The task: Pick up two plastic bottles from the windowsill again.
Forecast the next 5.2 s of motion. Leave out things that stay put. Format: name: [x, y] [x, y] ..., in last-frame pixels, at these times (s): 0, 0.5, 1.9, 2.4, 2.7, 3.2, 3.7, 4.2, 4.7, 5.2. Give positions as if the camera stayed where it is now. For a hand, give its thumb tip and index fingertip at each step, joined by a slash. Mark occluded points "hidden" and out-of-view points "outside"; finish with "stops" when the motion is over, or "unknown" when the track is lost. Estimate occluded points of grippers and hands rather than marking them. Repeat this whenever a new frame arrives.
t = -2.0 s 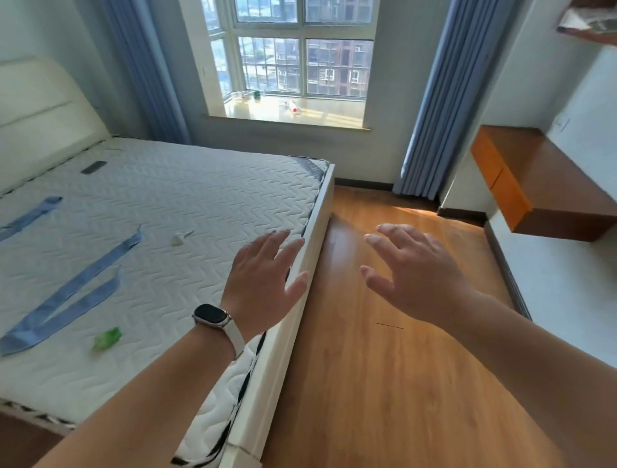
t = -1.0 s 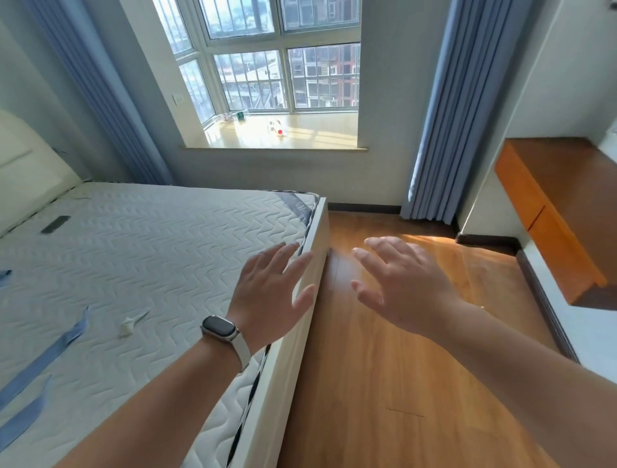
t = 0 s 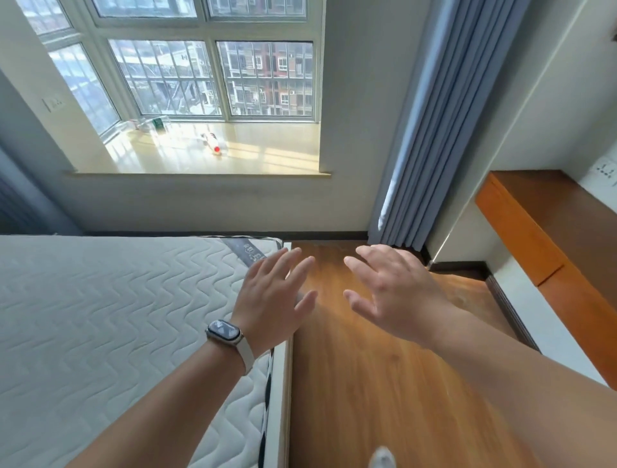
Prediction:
left hand: [310, 291]/[305, 262] [320, 205]/[315, 191] [275, 109]/[269, 104] [258, 97]/[250, 91] [243, 94]/[235, 88] [186, 98]/[176, 95] [139, 102]/[131, 97] [122, 95]/[117, 95] [126, 81]/[125, 81] [156, 93]/[161, 92]
right hand: [350, 292]/[355, 265] [345, 202]/[346, 192] [291, 101]/[292, 100] [272, 83]/[266, 86] [260, 85]/[255, 88] [200, 89]/[197, 90] [152, 90]/[151, 91] [136, 91]/[138, 94] [138, 82]/[143, 86] [164, 91]/[174, 95]

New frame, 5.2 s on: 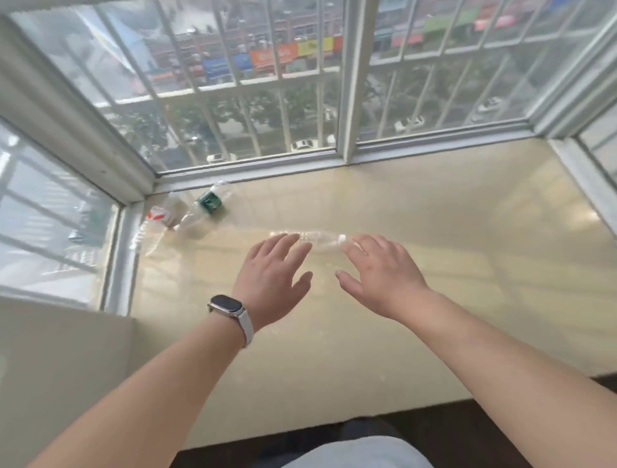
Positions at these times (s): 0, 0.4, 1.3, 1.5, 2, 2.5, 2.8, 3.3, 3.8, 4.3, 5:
plastic bottle with red label and red cap: [374, 258] [374, 258] [378, 263] [387, 258] [456, 302] outside outside hidden hidden hidden hidden
clear unlabeled plastic bottle with white cap: [308, 239] [308, 239] [317, 241] [323, 234] [349, 258] [519, 379] outside hidden hidden outside hidden
left hand: [307, 274]/[302, 249] [316, 252]/[316, 232] [314, 253]/[309, 228] [318, 249]/[312, 221] [343, 284]/[335, 237] [497, 410]/[504, 329] outside outside unknown
right hand: [339, 270]/[346, 247] [366, 266]/[376, 249] [373, 270]/[388, 254] [382, 267]/[398, 248] [444, 323]/[479, 292] outside outside unknown

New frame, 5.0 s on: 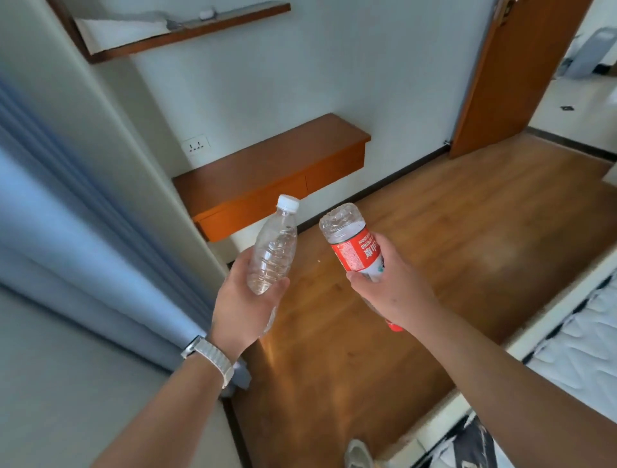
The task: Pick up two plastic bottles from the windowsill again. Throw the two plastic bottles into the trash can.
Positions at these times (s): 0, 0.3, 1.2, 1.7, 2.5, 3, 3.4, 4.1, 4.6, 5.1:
plastic bottle with red label and red cap: [362, 261] [369, 202] [387, 119] [440, 95] [518, 62] [524, 30] [530, 34] [571, 11] outside outside
clear unlabeled plastic bottle with white cap: [272, 259] [283, 202] [330, 110] [396, 84] [475, 52] [482, 28] [494, 24] [538, 2] outside outside
left hand: [285, 276]/[260, 245] [295, 217]/[276, 193] [333, 119]/[330, 107] [400, 93]/[398, 82] [476, 59]/[477, 49] [484, 33]/[483, 28] [496, 28]/[496, 21] [538, 7]/[540, 1] [587, 0]/outside outside
right hand: [347, 271]/[368, 233] [353, 213]/[373, 181] [375, 123]/[395, 108] [430, 97]/[449, 86] [506, 63]/[529, 53] [513, 32]/[535, 22] [521, 36]/[539, 28] [560, 13]/[579, 5] outside outside

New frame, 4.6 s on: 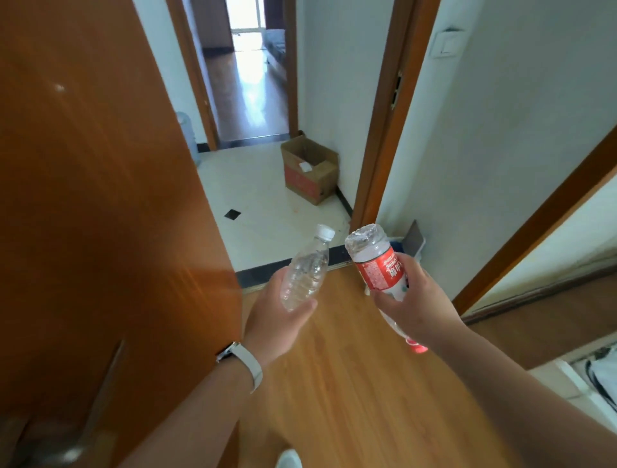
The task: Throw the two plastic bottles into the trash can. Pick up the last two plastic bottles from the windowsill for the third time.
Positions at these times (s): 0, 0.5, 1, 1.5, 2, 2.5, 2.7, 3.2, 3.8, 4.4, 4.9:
plastic bottle with red label and red cap: [386, 282] [424, 233] [456, 184] [446, 191] [417, 208] [401, 245] [399, 247] hidden hidden hidden hidden
clear unlabeled plastic bottle with white cap: [303, 280] [355, 214] [406, 173] [407, 168] [398, 196] [392, 238] [390, 239] hidden hidden hidden hidden
left hand: [316, 299]/[301, 269] [363, 225]/[352, 209] [412, 178]/[406, 172] [411, 172]/[409, 171] [398, 201]/[400, 197] [390, 243]/[393, 235] [389, 242]/[394, 235] [401, 206]/[408, 205] [436, 164]/[449, 167] [549, 229]/[587, 233] outside
right hand: [368, 292]/[390, 255] [410, 232]/[433, 219] [447, 182]/[463, 176] [437, 187]/[455, 190] [409, 206]/[422, 209] [393, 243]/[404, 246] [393, 246]/[403, 249] [408, 208]/[418, 214] [443, 168]/[459, 176] [561, 231]/[607, 251] outside

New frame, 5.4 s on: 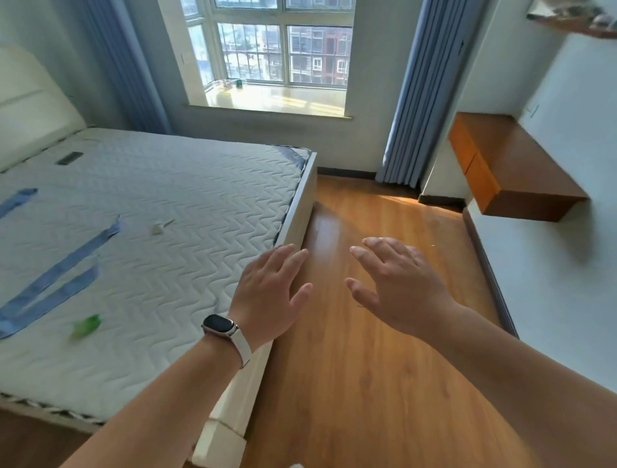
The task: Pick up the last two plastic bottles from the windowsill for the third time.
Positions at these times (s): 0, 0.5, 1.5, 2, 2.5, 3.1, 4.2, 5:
left hand: [308, 284]/[300, 254] [281, 218]/[279, 199] [301, 116]/[299, 106] [296, 94]/[295, 89] [344, 84]/[341, 81] [353, 74]/[351, 69] [319, 56]/[315, 52] [281, 54]/[277, 49]
right hand: [351, 282]/[358, 255] [312, 205]/[322, 192] [320, 110]/[325, 104] [315, 89]/[322, 90] [360, 79]/[363, 81] [368, 66]/[369, 68] [329, 48]/[328, 51] [289, 45]/[285, 44]

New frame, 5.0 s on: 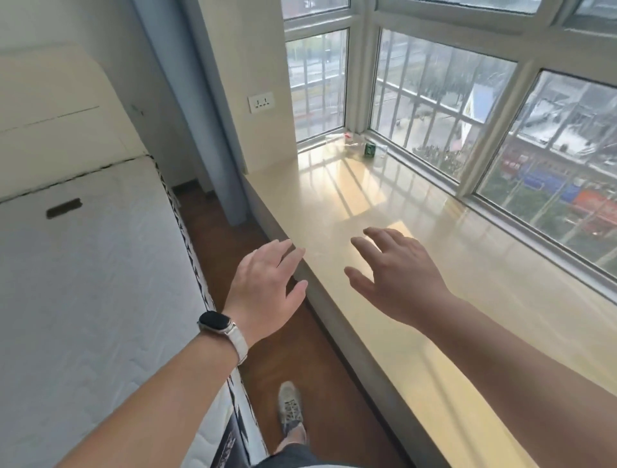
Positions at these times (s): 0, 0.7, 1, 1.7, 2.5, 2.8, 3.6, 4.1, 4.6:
plastic bottle with white and red label: [346, 141] [346, 141] [346, 141] [346, 141] [346, 141] [346, 141] [342, 138] [327, 121] [335, 102]
plastic bottle with green label: [368, 150] [368, 150] [368, 150] [368, 150] [368, 150] [368, 150] [359, 157] [343, 131] [333, 111]
left hand: [301, 284]/[298, 253] [220, 175]/[218, 158] [232, 148]/[232, 134] [283, 108]/[286, 102] [324, 119]/[330, 115] [336, 136]/[339, 132] [333, 140]/[333, 131] [315, 123]/[318, 113] [313, 103]/[323, 95]
right hand: [349, 270]/[355, 241] [237, 156]/[250, 154] [251, 137]/[261, 136] [299, 108]/[308, 112] [333, 127]/[343, 126] [351, 143]/[359, 140] [355, 157]/[363, 152] [336, 130]/[349, 126] [320, 109]/[338, 105]

